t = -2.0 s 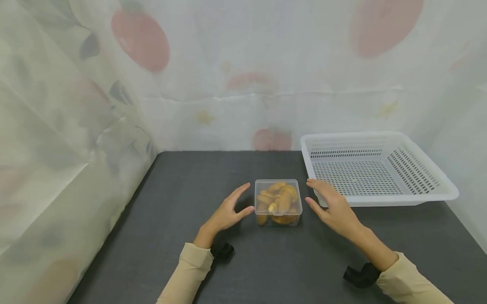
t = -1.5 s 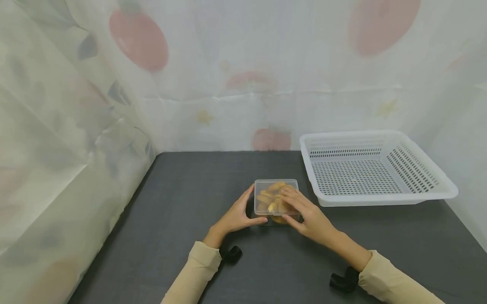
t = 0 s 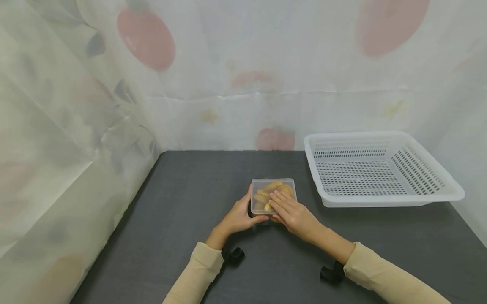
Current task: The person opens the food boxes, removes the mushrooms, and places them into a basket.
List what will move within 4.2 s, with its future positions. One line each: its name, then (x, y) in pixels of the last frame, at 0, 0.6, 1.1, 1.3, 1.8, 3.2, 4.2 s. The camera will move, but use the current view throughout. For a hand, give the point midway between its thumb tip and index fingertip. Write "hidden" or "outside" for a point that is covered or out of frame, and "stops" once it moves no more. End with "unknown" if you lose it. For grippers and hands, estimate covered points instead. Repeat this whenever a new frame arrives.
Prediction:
right hand: (266, 210) (266, 208) (268, 198) (271, 199) (285, 205) (284, 196) (281, 163)

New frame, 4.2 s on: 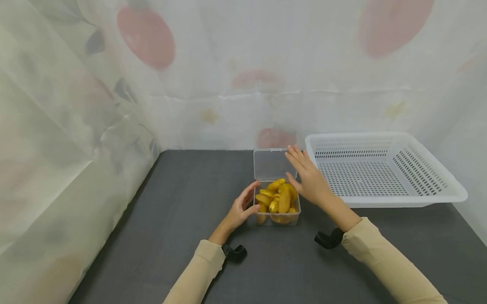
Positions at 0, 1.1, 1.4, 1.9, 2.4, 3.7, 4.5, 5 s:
right hand: (282, 164) (279, 156) (278, 156) (283, 155) (287, 173) (283, 188) (287, 185) (287, 186)

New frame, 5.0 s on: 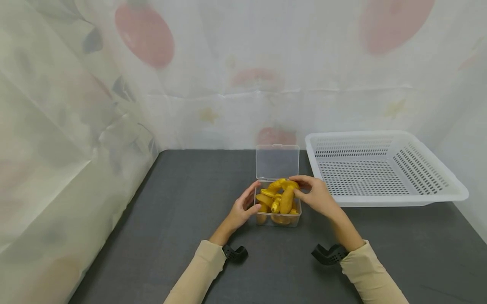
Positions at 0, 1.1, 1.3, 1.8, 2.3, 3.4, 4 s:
yellow mushroom: (288, 197) (300, 184) (307, 179) (328, 167) (345, 169) (327, 178) (327, 178)
right hand: (287, 186) (305, 172) (311, 169) (336, 160) (352, 163) (314, 184) (292, 194)

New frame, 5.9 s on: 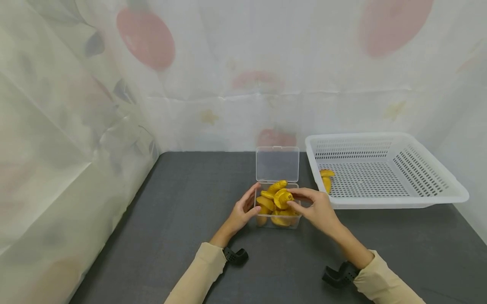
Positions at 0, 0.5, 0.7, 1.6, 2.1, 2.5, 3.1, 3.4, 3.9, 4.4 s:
yellow mushroom: (284, 199) (289, 194) (294, 191) (324, 175) (338, 177) (343, 185) stops
right hand: (283, 198) (291, 192) (298, 187) (330, 172) (342, 171) (337, 176) (315, 182) (306, 183) (295, 185) (287, 185)

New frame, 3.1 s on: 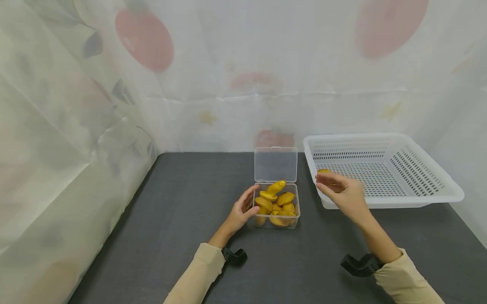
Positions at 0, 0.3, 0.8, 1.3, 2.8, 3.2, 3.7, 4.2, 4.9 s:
yellow mushroom: (273, 190) (273, 190) (273, 190) (273, 190) (274, 194) (275, 194) (278, 188) (286, 181) (308, 172)
right hand: (313, 182) (304, 183) (293, 185) (285, 185) (277, 193) (278, 192) (283, 187) (293, 181) (315, 173)

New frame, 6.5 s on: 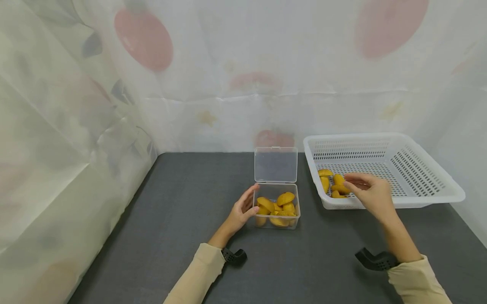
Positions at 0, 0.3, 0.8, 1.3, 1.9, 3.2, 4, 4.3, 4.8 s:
right hand: (340, 181) (330, 183) (317, 186) (296, 195) (276, 200) (259, 203) (259, 204) (259, 202) (265, 194)

